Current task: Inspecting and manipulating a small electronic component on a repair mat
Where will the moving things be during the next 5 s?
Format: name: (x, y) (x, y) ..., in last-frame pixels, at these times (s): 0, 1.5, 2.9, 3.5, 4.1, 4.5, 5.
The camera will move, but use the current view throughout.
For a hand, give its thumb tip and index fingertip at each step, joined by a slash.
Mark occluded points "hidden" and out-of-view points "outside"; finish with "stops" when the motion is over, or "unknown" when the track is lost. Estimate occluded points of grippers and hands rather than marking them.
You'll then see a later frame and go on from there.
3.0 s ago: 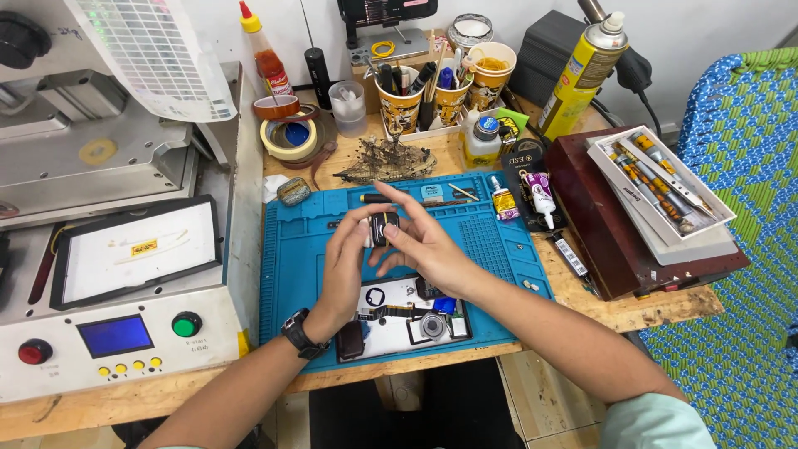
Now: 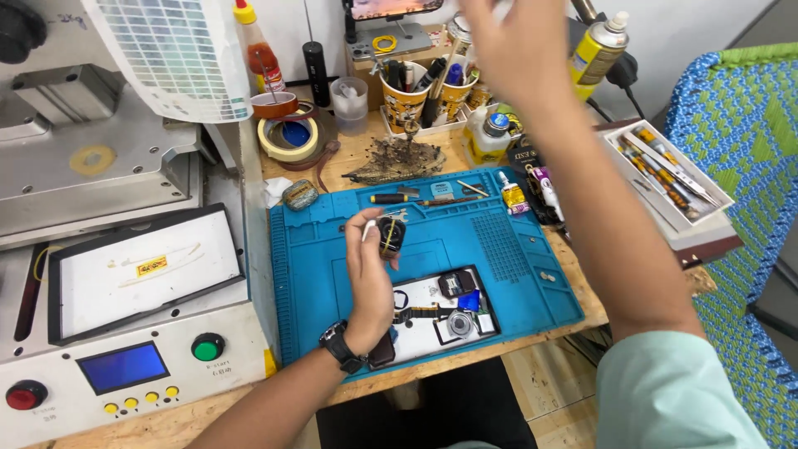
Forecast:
small rubber-banded smartwatch body with black and white pads: (389, 233) (416, 224) (417, 225) (421, 222) (414, 221) (413, 224) (415, 236)
left hand: (372, 232)/(385, 217) (388, 219)/(401, 213) (396, 222)/(399, 209) (402, 220)/(400, 210) (397, 216)/(400, 203) (390, 217)/(387, 201) (399, 221)/(405, 198)

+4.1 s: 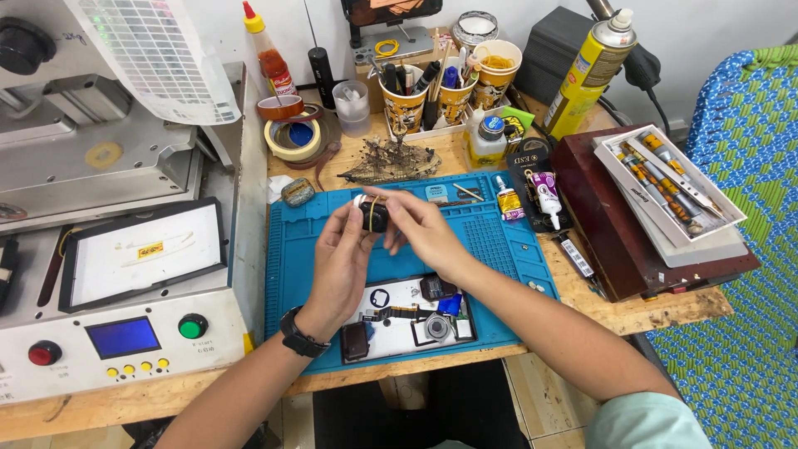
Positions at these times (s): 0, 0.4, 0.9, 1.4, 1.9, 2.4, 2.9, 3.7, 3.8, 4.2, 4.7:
small rubber-banded smartwatch body with black and white pads: (373, 216) (373, 219) (370, 230) (368, 234) (365, 237) (364, 243) stops
left hand: (354, 210)/(363, 199) (347, 211)/(353, 197) (350, 214)/(366, 194) (349, 215)/(366, 190) (347, 222)/(356, 190) stops
right hand: (390, 199)/(371, 186) (366, 243)/(368, 189) (361, 248)/(361, 195) (359, 249)/(354, 204) (360, 254)/(352, 208) (364, 257)/(352, 215) stops

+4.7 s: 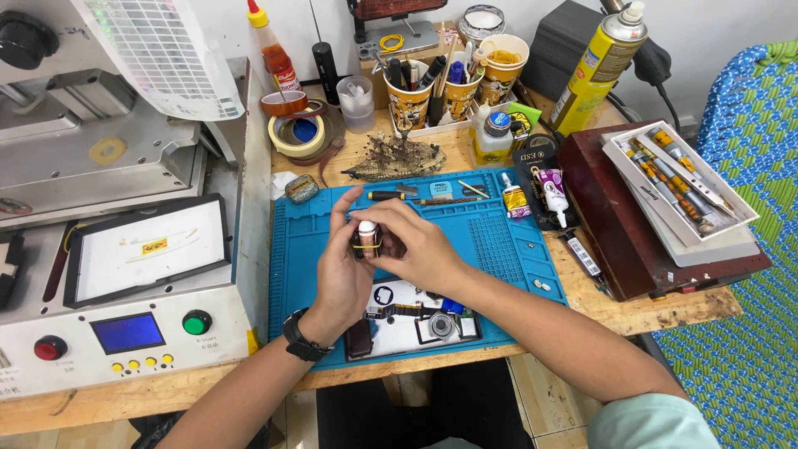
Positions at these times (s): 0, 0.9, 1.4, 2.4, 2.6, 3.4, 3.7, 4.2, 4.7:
small rubber-banded smartwatch body with black and white pads: (367, 239) (381, 203) (390, 205) (389, 217) (389, 217) (371, 196) (375, 199) (362, 201) (368, 207)
left hand: (350, 222)/(357, 191) (384, 224)/(364, 184) (392, 229)/(373, 186) (397, 235)/(381, 197) (397, 233)/(381, 195) (350, 206)/(355, 175) (390, 224)/(356, 171) (360, 207)/(351, 177) (363, 206)/(361, 185)
right hand: (367, 257)/(353, 209) (389, 227)/(377, 172) (405, 191)/(378, 180) (392, 202)/(377, 191) (390, 202)/(376, 189) (392, 203)/(378, 173) (394, 202)/(376, 184) (386, 212)/(373, 180) (385, 216)/(374, 187)

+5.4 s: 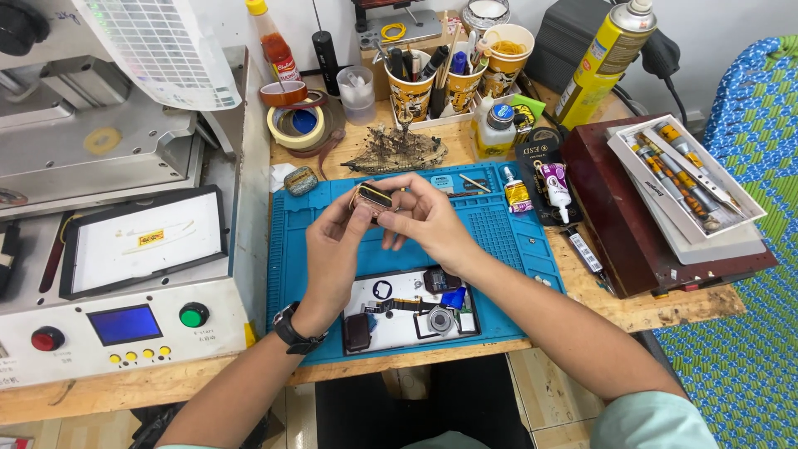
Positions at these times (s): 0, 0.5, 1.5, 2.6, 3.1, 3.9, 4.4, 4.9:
left hand: (367, 205)/(364, 182) (360, 202)/(366, 184) (350, 202)/(372, 203) (364, 214)/(365, 183) stops

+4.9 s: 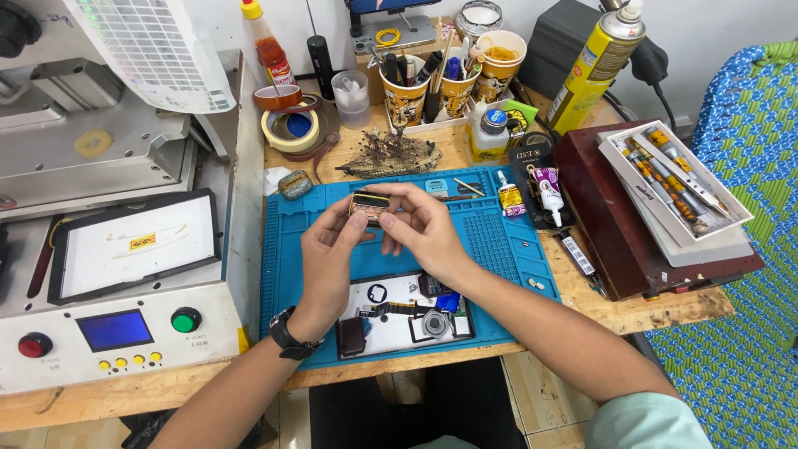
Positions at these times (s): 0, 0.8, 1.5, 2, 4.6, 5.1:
small rubber-banded smartwatch body with black and white pads: (369, 208) (369, 208) (370, 209) (371, 209) (384, 229) (386, 228)
right hand: (382, 216)/(372, 187) (383, 216)/(371, 187) (383, 216)/(371, 188) (383, 216)/(371, 186) (386, 238)/(377, 203) (388, 237)/(379, 202)

